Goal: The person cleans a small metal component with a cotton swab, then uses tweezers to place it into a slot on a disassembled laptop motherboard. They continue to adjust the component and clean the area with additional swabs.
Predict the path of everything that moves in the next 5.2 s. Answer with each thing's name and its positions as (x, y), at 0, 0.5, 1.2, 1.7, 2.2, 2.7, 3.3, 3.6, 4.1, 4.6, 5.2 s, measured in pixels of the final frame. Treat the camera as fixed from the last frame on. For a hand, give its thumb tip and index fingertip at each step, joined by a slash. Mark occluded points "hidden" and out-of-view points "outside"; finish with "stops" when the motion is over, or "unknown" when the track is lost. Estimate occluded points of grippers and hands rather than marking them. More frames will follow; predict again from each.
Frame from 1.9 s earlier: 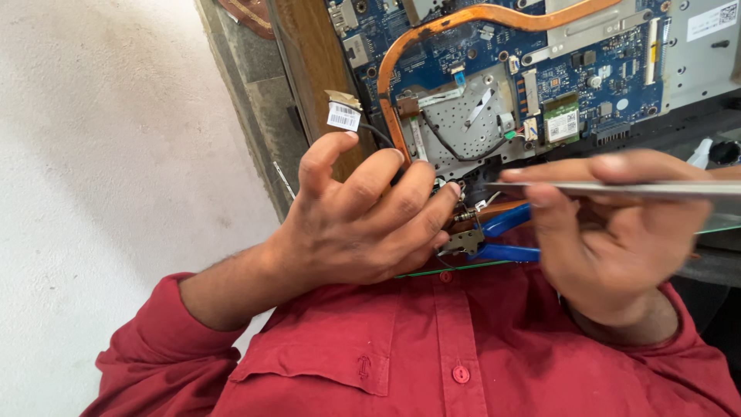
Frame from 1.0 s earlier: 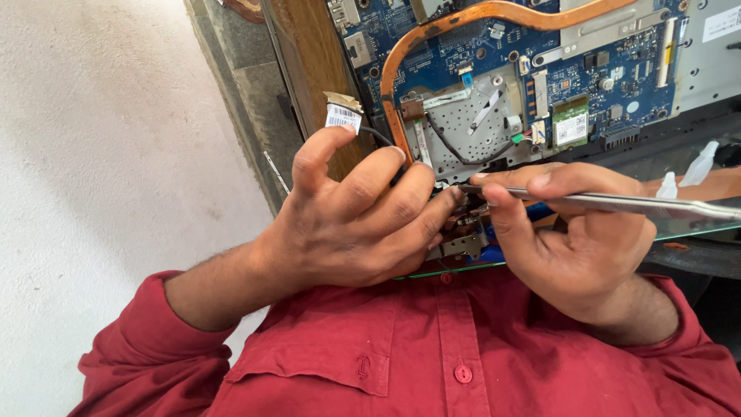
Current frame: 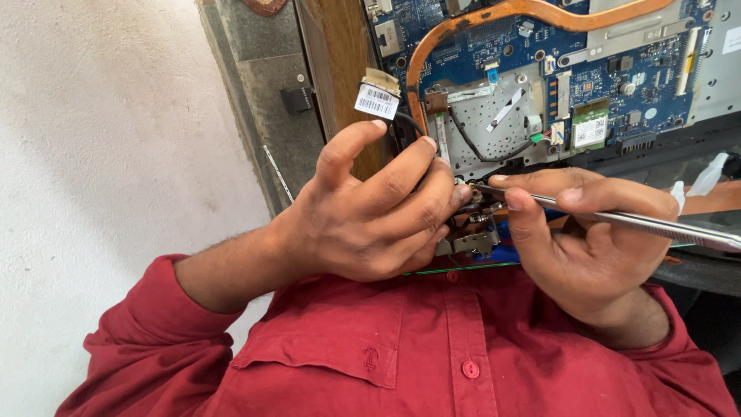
metal tweezers: (619, 218) (625, 210) (618, 221) (611, 230) (614, 232) (625, 224) (615, 235) (607, 231) (608, 212) (621, 213) (624, 220)
left hand: (428, 208)/(449, 185) (439, 207)/(450, 190) (435, 205)/(449, 190) (428, 207)/(438, 186) (433, 208)/(445, 190) (430, 212)/(445, 189) (432, 232)/(448, 186) (430, 233)/(436, 195) (439, 216)/(458, 190) (426, 220)/(437, 184) (441, 238)/(456, 191)
right hand: (517, 192)/(580, 188) (541, 182)/(606, 183) (523, 194)/(588, 192) (511, 189)/(573, 193) (517, 196)/(580, 198) (541, 189)/(540, 189) (523, 199)/(590, 202) (517, 196)/(581, 198) (539, 189)/(610, 190) (553, 190)/(624, 193) (544, 191)/(584, 177)

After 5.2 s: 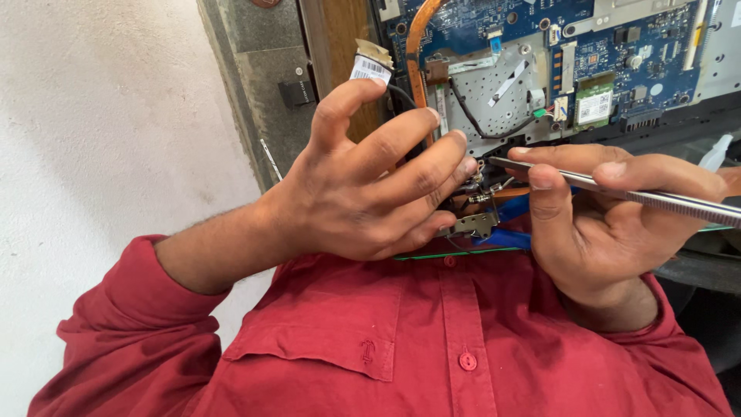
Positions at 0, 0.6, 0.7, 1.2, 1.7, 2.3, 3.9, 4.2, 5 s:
metal tweezers: (628, 192) (626, 192) (624, 193) (616, 196) (627, 194) (627, 193) hidden outside outside
left hand: (435, 212)/(451, 162) (441, 209)/(430, 163) (444, 222)/(430, 165) (442, 228)/(441, 162) (443, 221)/(444, 162) (438, 215)/(440, 159) (382, 273)/(379, 284) (387, 233)/(385, 253) (408, 254)/(400, 241)
right hand: (544, 165)/(586, 147) (540, 171)/(604, 160) (536, 167)/(608, 160) (528, 168)/(589, 161) (549, 170)/(631, 164) (546, 169)/(627, 153) unknown

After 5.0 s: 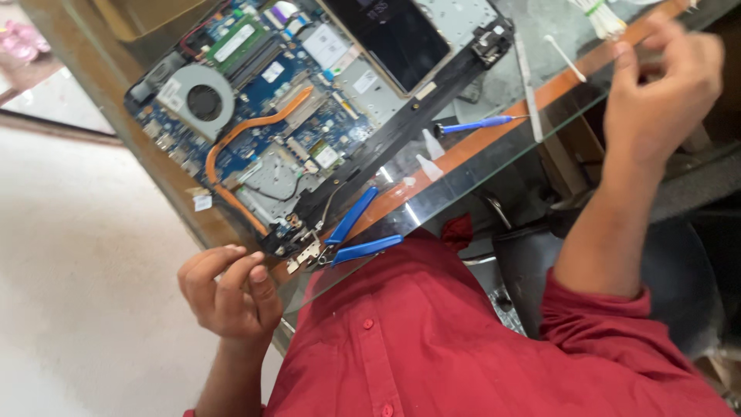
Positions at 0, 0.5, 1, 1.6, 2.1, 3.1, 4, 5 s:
bundle of cotton swabs: (599, 12) (457, 199) (382, 264) (366, 295) (360, 340) (503, 341) outside (549, 411)
left hand: (259, 261)/(256, 258) (373, 260)/(358, 245) (367, 290)/(347, 274) (340, 302)/(338, 299) (340, 349)/(326, 342) (448, 338)/(448, 339) outside (469, 372)/(462, 381)
right hand: (617, 55)/(635, 40) (477, 201)/(468, 187) (398, 277)/(384, 245) (358, 298)/(363, 274) (352, 349)/(347, 345) (469, 349)/(476, 338) outside (524, 406)/(530, 409)

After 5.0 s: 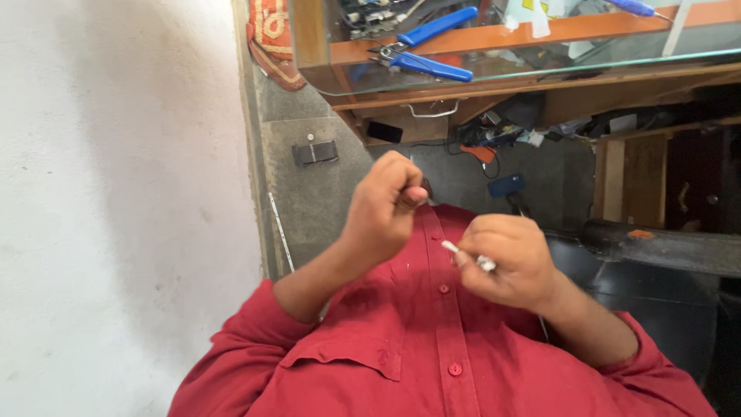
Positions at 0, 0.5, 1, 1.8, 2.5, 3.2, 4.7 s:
bundle of cotton swabs: (483, 262) (525, 236) (520, 207) (520, 217) (487, 211) (514, 206) (487, 232)
left hand: (428, 188)/(416, 191) (505, 203)/(508, 190) (493, 183)/(496, 174) (482, 191)/(477, 185) (445, 180)/(455, 174) (478, 187)/(481, 158) (470, 222)/(459, 219)
right hand: (462, 247)/(466, 252) (515, 206)/(505, 219) (500, 181)/(507, 188) (493, 199)/(504, 218) (471, 198)/(476, 211) (504, 174)/(511, 183) (481, 229)/(486, 212)

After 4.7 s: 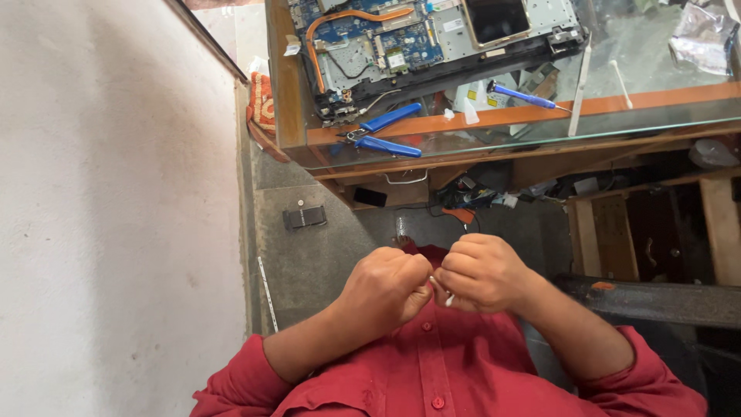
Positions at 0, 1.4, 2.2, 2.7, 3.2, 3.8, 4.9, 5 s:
bundle of cotton swabs: (447, 294) (491, 300) (466, 233) (463, 155) hidden hidden hidden hidden
small white cotton tuft: hidden hidden (413, 201) (403, 223) (392, 220) (404, 245) (359, 262) (368, 255)
left hand: (429, 285)/(417, 282) (458, 283)/(450, 281) (407, 208)/(406, 194) (399, 225)/(406, 218) (391, 219)/(392, 214) (387, 252)/(390, 238) (351, 264)/(345, 260) (360, 257)/(353, 253)
right hand: (441, 291)/(444, 275) (475, 276)/(484, 280) (456, 208)/(449, 216) (455, 112)/(466, 91) (428, 154)/(437, 133) (411, 248)/(412, 241) (370, 264)/(368, 256) (379, 259)/(377, 252)

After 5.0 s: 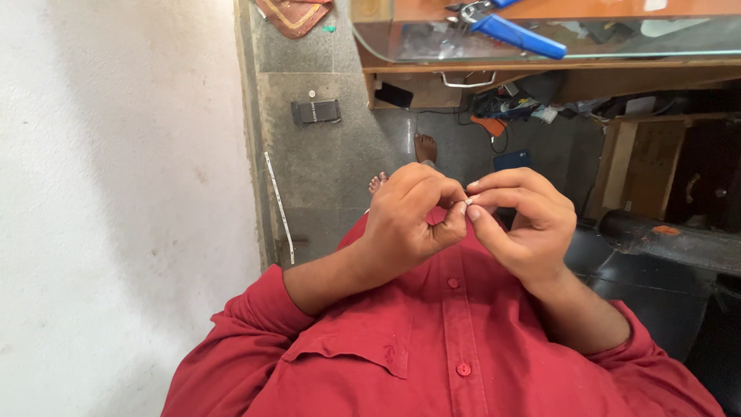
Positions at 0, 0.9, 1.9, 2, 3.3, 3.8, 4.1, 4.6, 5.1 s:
small white cotton tuft: (468, 202) hidden (557, 53) (553, 52) (531, 66) (531, 81) (527, 87) (501, 50) hidden
left hand: (460, 204)/(453, 200) (590, 125)/(586, 122) (458, 32)/(453, 32) (482, 14)/(469, 17) (522, 73)/(525, 52) (515, 90)/(527, 59) (518, 91)/(524, 72) (489, 64)/(485, 55) (458, 69)/(453, 83)
right hand: (474, 205)/(478, 198) (600, 151)/(607, 124) (561, 60)/(565, 55) (558, 59)/(562, 55) (541, 85)/(541, 67) (534, 88)/(542, 81) (526, 101)/(538, 86) (535, 101)/(544, 92) (523, 69)/(515, 90)

